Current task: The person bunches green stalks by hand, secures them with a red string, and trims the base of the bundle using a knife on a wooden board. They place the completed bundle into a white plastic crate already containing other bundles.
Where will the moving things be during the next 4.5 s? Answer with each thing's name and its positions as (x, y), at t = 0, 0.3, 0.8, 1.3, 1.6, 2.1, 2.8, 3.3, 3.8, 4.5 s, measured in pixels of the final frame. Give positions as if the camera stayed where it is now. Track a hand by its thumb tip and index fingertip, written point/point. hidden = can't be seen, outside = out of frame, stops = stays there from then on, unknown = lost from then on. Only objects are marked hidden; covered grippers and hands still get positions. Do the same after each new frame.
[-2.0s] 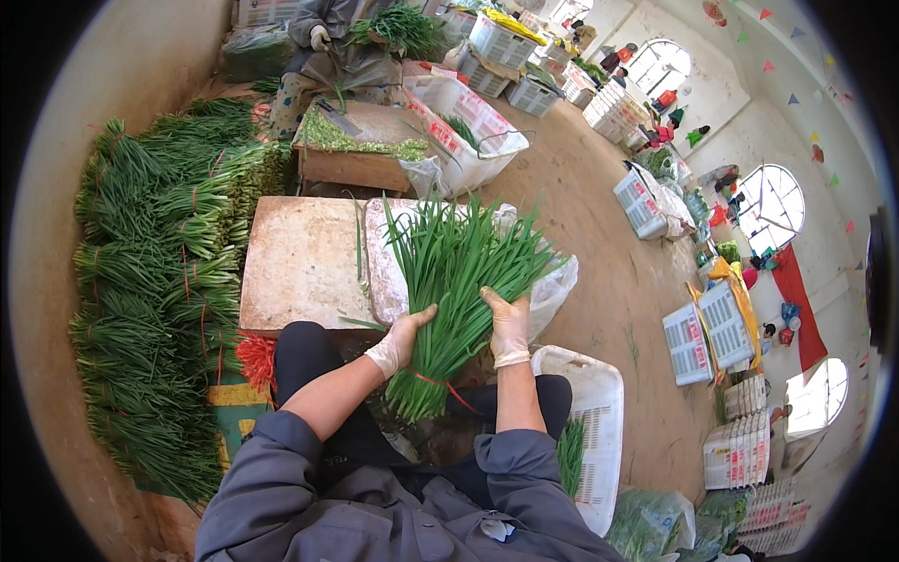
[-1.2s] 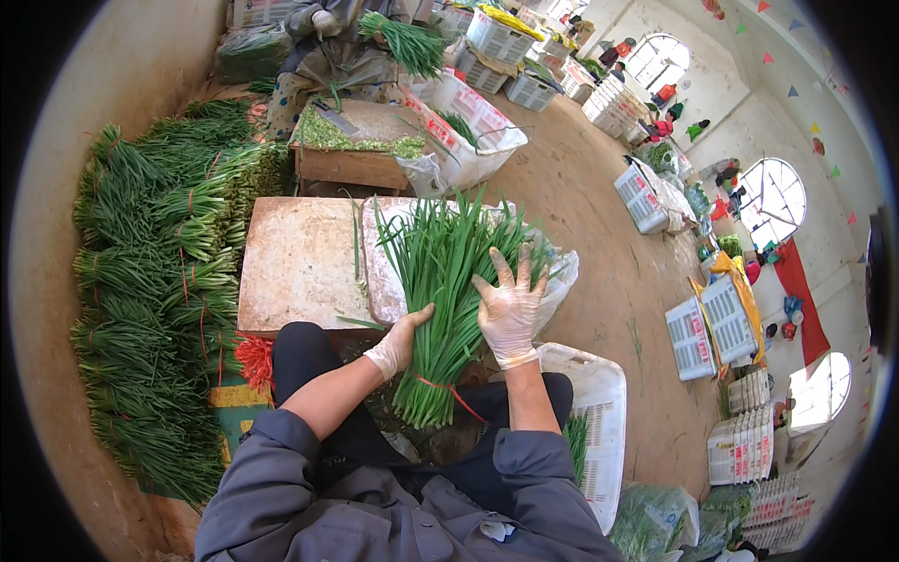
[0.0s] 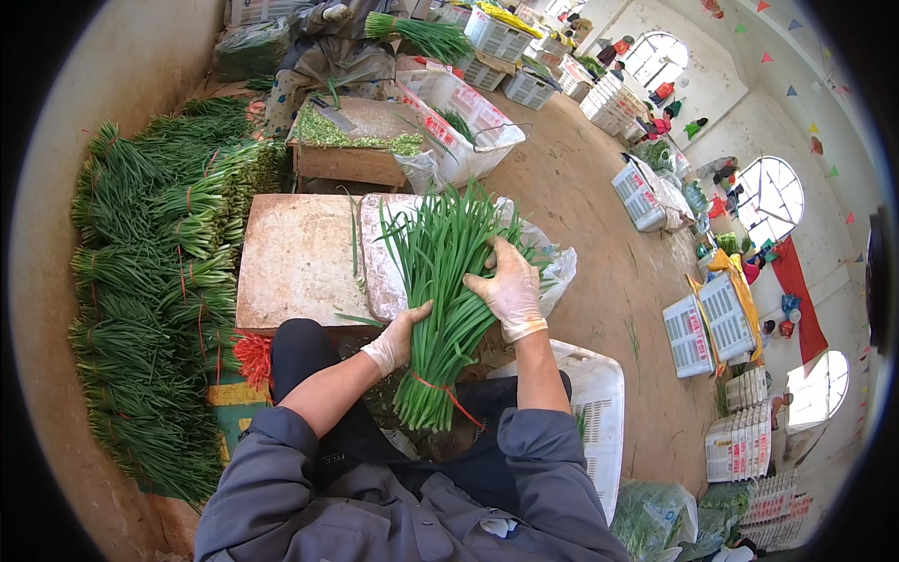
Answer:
bundle of green stalks tied with red string: (445, 306) (443, 306) (431, 293) (444, 301) (444, 306) (444, 306) (438, 314) stops
left hand: (429, 301)/(448, 307) (430, 301)/(447, 309) (419, 293)/(420, 290) (423, 294)/(427, 294) (428, 300)/(433, 299) (427, 298)/(439, 304) stops
right hand: (471, 279)/(491, 244) (480, 267)/(488, 260) (503, 293)/(522, 269) (479, 294)/(488, 281) (463, 278)/(492, 253) (482, 277)/(520, 255) (464, 280)/(496, 243) (458, 276)/(477, 246) (460, 280)/(476, 251) (530, 266)/(532, 264)

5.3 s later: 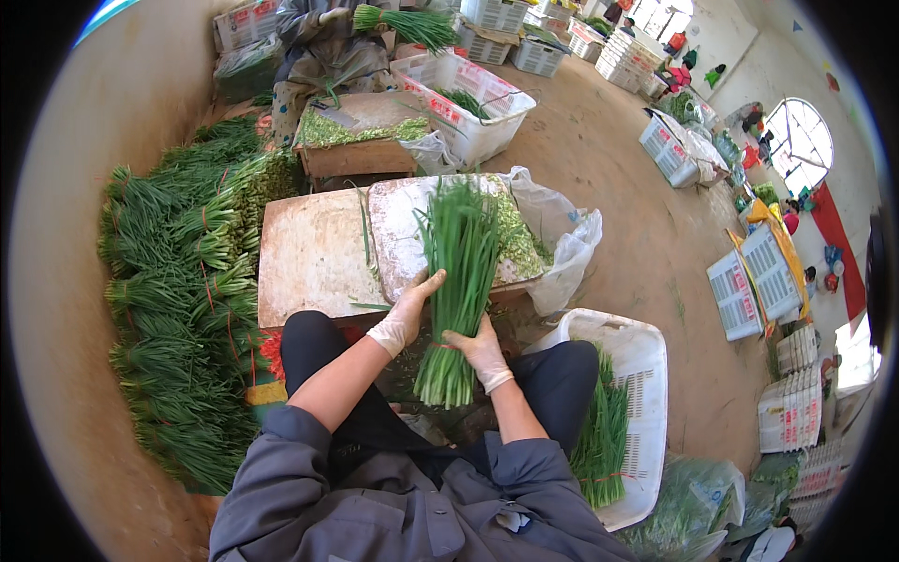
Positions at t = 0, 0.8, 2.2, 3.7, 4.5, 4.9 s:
bundle of green stalks tied with red string: (455, 292) (441, 298) (460, 306) (461, 309) (458, 312) (466, 308)
left hand: (438, 270)/(441, 269) (423, 281)/(441, 288) (457, 305)/(455, 297) (448, 293)/(447, 294) (437, 287)/(432, 284) (445, 305)/(441, 294)
right hand: (443, 332)/(463, 304) (483, 318)/(430, 320) (496, 292)/(508, 272) (494, 290)/(515, 270) (524, 284)/(532, 284) (482, 288)/(531, 266)

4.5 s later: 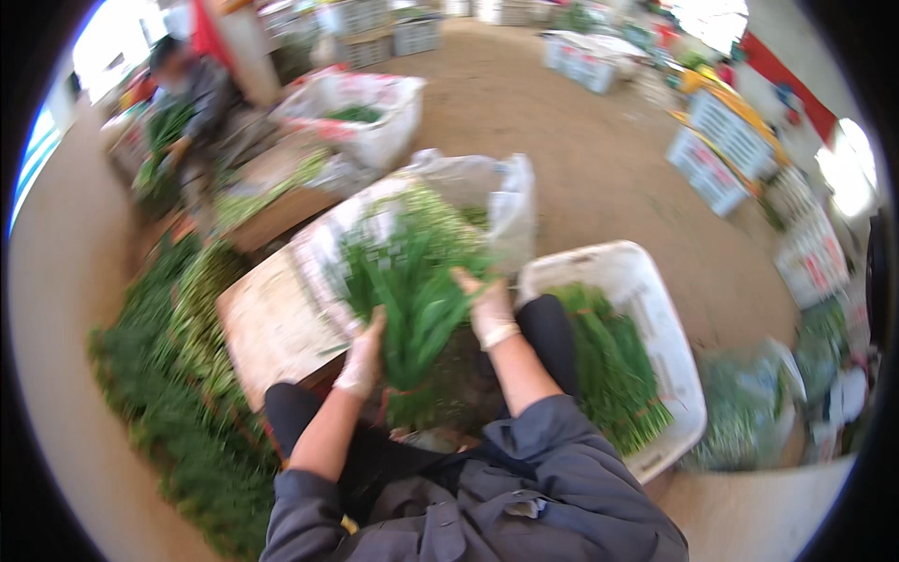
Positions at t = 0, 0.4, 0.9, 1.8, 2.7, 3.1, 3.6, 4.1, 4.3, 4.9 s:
bundle of green stalks tied with red string: (412, 323) (412, 318) (405, 323) (390, 316) (405, 344) (402, 344) (398, 343) (398, 341) (383, 338) (373, 330)
left hand: (382, 309)/(382, 305) (393, 324)/(388, 314) (374, 314)/(375, 304) (372, 314)/(373, 306) (398, 354)/(397, 346) (391, 352)/(392, 348) (391, 350)/(391, 344) (385, 347)/(386, 343) (371, 338)/(374, 336) (360, 333)/(363, 329)
right hand: (458, 269)/(470, 264) (413, 295)/(457, 248) (483, 264)/(484, 259) (437, 274)/(461, 239) (387, 255)/(385, 257) (417, 226)/(421, 228) (402, 238)/(405, 241) (401, 241)/(403, 245) (416, 231)/(415, 230) (420, 262)/(427, 267)

